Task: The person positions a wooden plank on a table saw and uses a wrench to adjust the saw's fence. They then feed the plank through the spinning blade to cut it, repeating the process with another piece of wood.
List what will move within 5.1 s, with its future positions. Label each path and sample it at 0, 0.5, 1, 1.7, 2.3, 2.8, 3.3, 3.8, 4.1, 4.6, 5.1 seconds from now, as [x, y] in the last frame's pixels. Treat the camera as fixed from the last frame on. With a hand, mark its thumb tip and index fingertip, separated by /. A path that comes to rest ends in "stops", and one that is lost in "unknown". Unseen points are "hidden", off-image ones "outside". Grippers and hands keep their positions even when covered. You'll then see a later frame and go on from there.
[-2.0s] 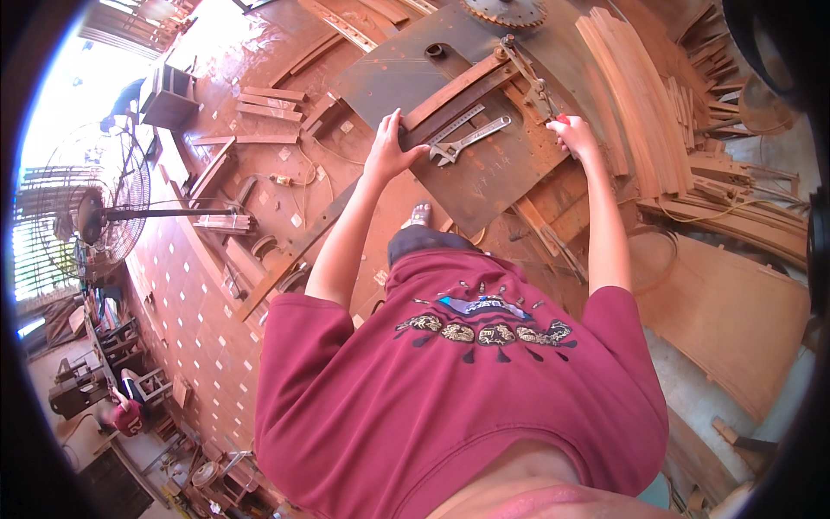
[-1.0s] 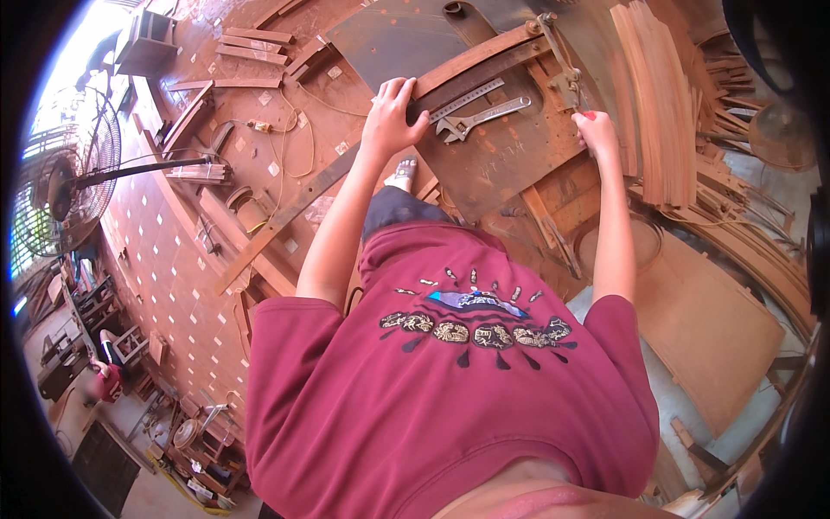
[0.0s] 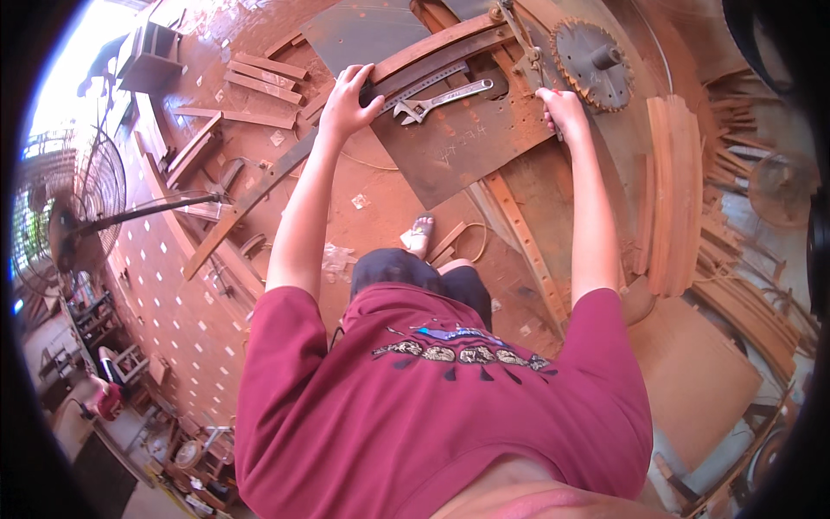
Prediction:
reddish wooden plank: [432, 42] [435, 41] [452, 72] [526, 189] [536, 200] [508, 184] [409, 84] [388, 61] [422, 44] [468, 92] [525, 181]
metal sliding saw table with fence and clamp: [434, 71] [436, 71] [456, 104] [518, 216] [528, 225] [514, 213] [456, 130] [432, 98] [433, 75] [469, 122] [513, 204]
left hand: [381, 98]/[372, 66] [380, 93]/[373, 62] [398, 128]/[390, 93] [467, 246]/[462, 211] [481, 255]/[476, 225] [467, 224]/[462, 197] [399, 117]/[385, 83] [380, 92]/[367, 61] [387, 94]/[370, 59] [425, 147]/[403, 107] [478, 233]/[463, 198]
right hand: [538, 93]/[545, 112] [534, 91]/[545, 104] [548, 124]/[558, 135] [596, 225]/[598, 232] [612, 243]/[615, 247] [605, 222]/[608, 226] [560, 119]/[567, 119] [538, 81]/[550, 87] [533, 87]/[541, 84] [565, 143]/[575, 142] [603, 228]/[610, 227]

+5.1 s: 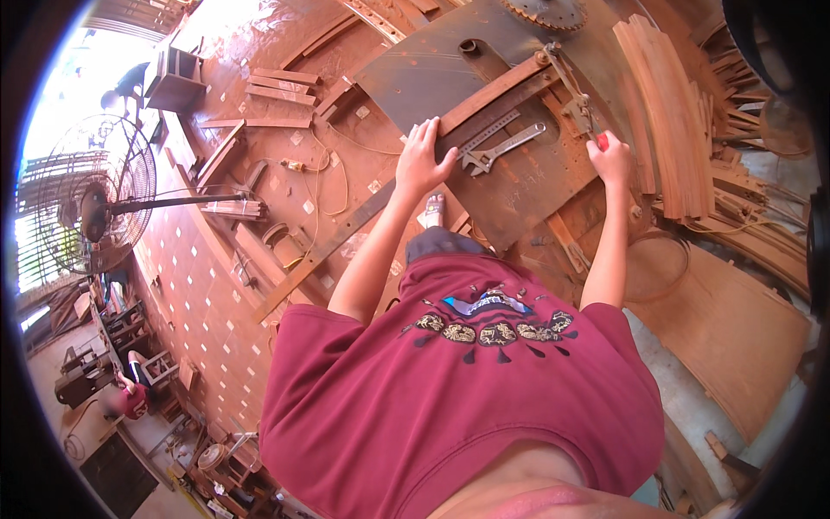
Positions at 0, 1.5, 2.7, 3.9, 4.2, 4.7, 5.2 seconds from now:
reddish wooden plank: [489, 93] [440, 46] [405, 18] [520, 126] [500, 103] [432, 39] [397, 11]
metal sliding saw table with fence and clamp: [486, 122] [440, 72] [413, 39] [511, 151] [494, 127] [437, 62] [404, 31]
left hand: [454, 149]/[435, 118] [402, 100]/[390, 72] [377, 63]/[360, 41] [482, 184]/[460, 152] [464, 159]/[441, 129] [402, 85]/[380, 64] [371, 51]/[353, 34]
right hand: [590, 140]/[599, 141] [552, 79]/[561, 89] [510, 36]/[519, 40] [616, 174]/[619, 184] [602, 148]/[606, 160] [540, 65]/[546, 72] [497, 25]/[509, 33]

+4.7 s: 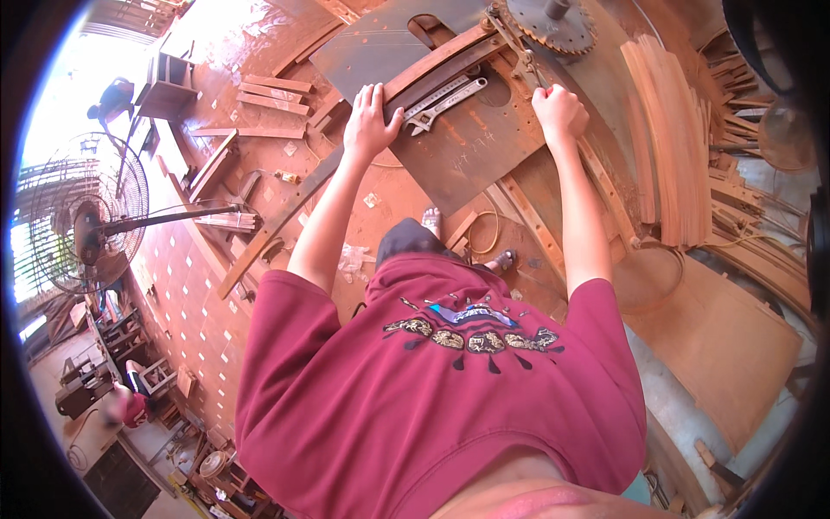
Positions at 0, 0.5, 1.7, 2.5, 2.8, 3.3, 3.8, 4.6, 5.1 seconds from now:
reddish wooden plank: [433, 60] [395, 27] [474, 102] [520, 159] [484, 113] [394, 36] [393, 29] [459, 85] [518, 155]
metal sliding saw table with fence and clamp: [438, 86] [403, 50] [475, 129] [512, 183] [482, 141] [410, 62] [410, 52] [474, 120] [532, 188]
left hand: [401, 109]/[377, 86] [367, 70]/[349, 51] [440, 162]/[411, 129] [483, 220]/[460, 189] [448, 172]/[424, 143] [371, 80]/[350, 61] [370, 69]/[350, 52] [421, 143]/[397, 120] [478, 219]/[456, 193]
right hand: [545, 91]/[550, 96] [501, 45]/[513, 52] [582, 149]/[587, 151] [615, 205]/[617, 215] [589, 156]/[593, 166] [507, 53]/[516, 61] [503, 45]/[506, 50] [564, 128]/[563, 138] [614, 209]/[616, 212]

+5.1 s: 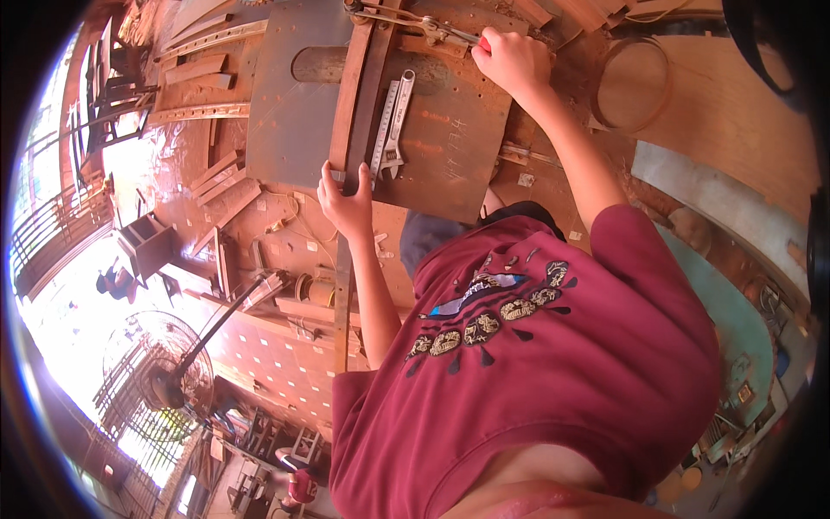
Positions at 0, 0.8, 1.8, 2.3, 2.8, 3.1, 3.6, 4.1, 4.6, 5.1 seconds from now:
reddish wooden plank: [349, 88] [312, 100] [206, 96] [205, 92] [228, 91] [264, 87] [343, 92] [342, 94] [278, 91] [230, 91]
metal sliding saw table with fence and clamp: [376, 104] [340, 110] [223, 106] [224, 100] [247, 100] [286, 102] [365, 113] [363, 115] [299, 106] [255, 98]
left hand: [364, 166]/[327, 163] [331, 158]/[298, 156] [220, 136]/[204, 139] [218, 135]/[201, 138] [242, 138]/[220, 140] [279, 142]/[253, 143] [358, 157]/[322, 154] [356, 159]/[320, 156] [296, 146]/[268, 147] [249, 136]/[226, 139]
right hand: [480, 45]/[489, 46] [437, 32]/[444, 30] [270, 26]/[283, 18] [266, 35]/[281, 27] [296, 36]/[318, 26] [354, 34]/[377, 24] [462, 48]/[486, 45] [446, 24]/[481, 40] [358, 10]/[411, 16] [299, 9]/[336, 11]

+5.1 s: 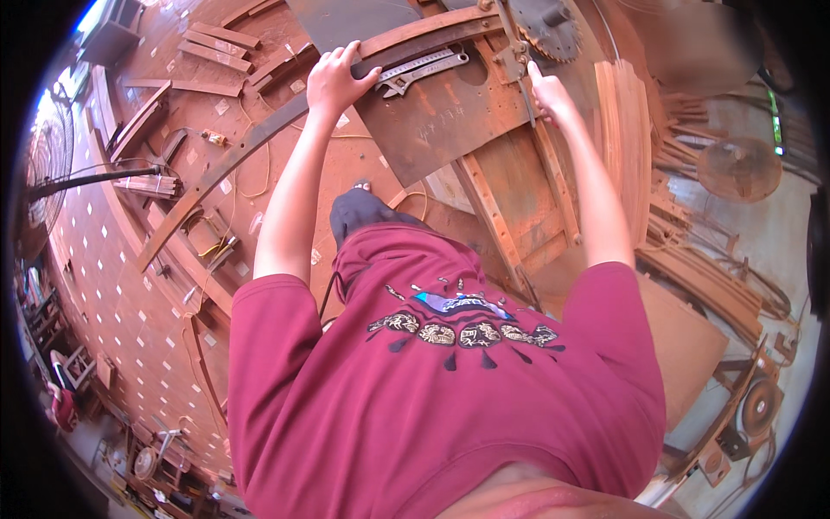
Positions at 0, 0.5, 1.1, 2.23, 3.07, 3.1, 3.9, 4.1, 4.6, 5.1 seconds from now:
reddish wooden plank: [424, 26] [420, 23] [429, 39] [493, 153] [421, 32] [417, 25] outside outside [442, 62] [487, 147]
metal sliding saw table with fence and clamp: [425, 57] [422, 53] [426, 69] [480, 178] [418, 64] [415, 56] [393, 18] [398, 23] [437, 91] [473, 170]
left hand: [379, 69]/[358, 43] [374, 65]/[352, 39] [385, 81]/[362, 54] [446, 200]/[428, 171] [376, 73]/[354, 48] [372, 66]/[351, 42] [350, 27]/[328, 6] [356, 33]/[335, 12] [398, 106]/[374, 79] [442, 191]/[423, 166]
right hand: [531, 66]/[540, 100] [515, 72]/[525, 79] [523, 107]/[530, 110] [557, 209]/[563, 212] [513, 93]/[518, 97] [510, 86]/[515, 90] [484, 41]/[491, 43] [489, 49]/[493, 51] [528, 124]/[531, 127] [556, 201]/[561, 205]

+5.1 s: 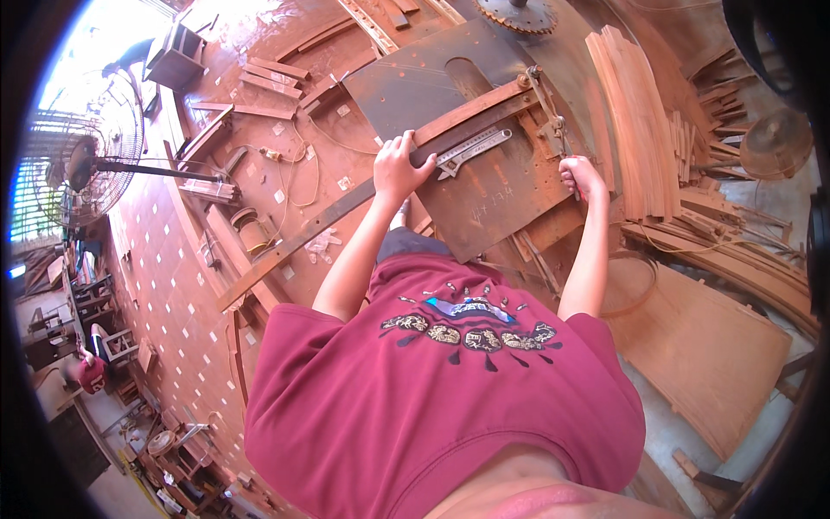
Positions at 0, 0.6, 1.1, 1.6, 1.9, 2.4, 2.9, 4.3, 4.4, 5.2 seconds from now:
reddish wooden plank: [467, 110] [470, 116] [427, 56] [384, 12] [382, 9] [387, 14] [428, 53] [445, 78] [436, 66] [381, 10]
metal sliding saw table with fence and clamp: [462, 136] [466, 139] [427, 80] [387, 32] [385, 29] [390, 34] [427, 78] [443, 105] [434, 94] [383, 29]
left hand: [432, 155]/[412, 133] [435, 159]/[414, 139] [393, 94]/[375, 81] [355, 43]/[341, 33] [354, 41]/[339, 32] [359, 45]/[343, 35] [391, 99]/[374, 75] [409, 126]/[391, 100] [400, 112]/[383, 88] [348, 39]/[336, 32]
right hand: [560, 165]/[566, 169] [562, 170]/[568, 174] [520, 99]/[526, 105] [471, 33]/[476, 43] [469, 30]/[478, 40] [474, 42]/[480, 45] [522, 98]/[528, 103] [540, 126]/[543, 132] [532, 111]/[535, 119] [470, 29]/[485, 32]

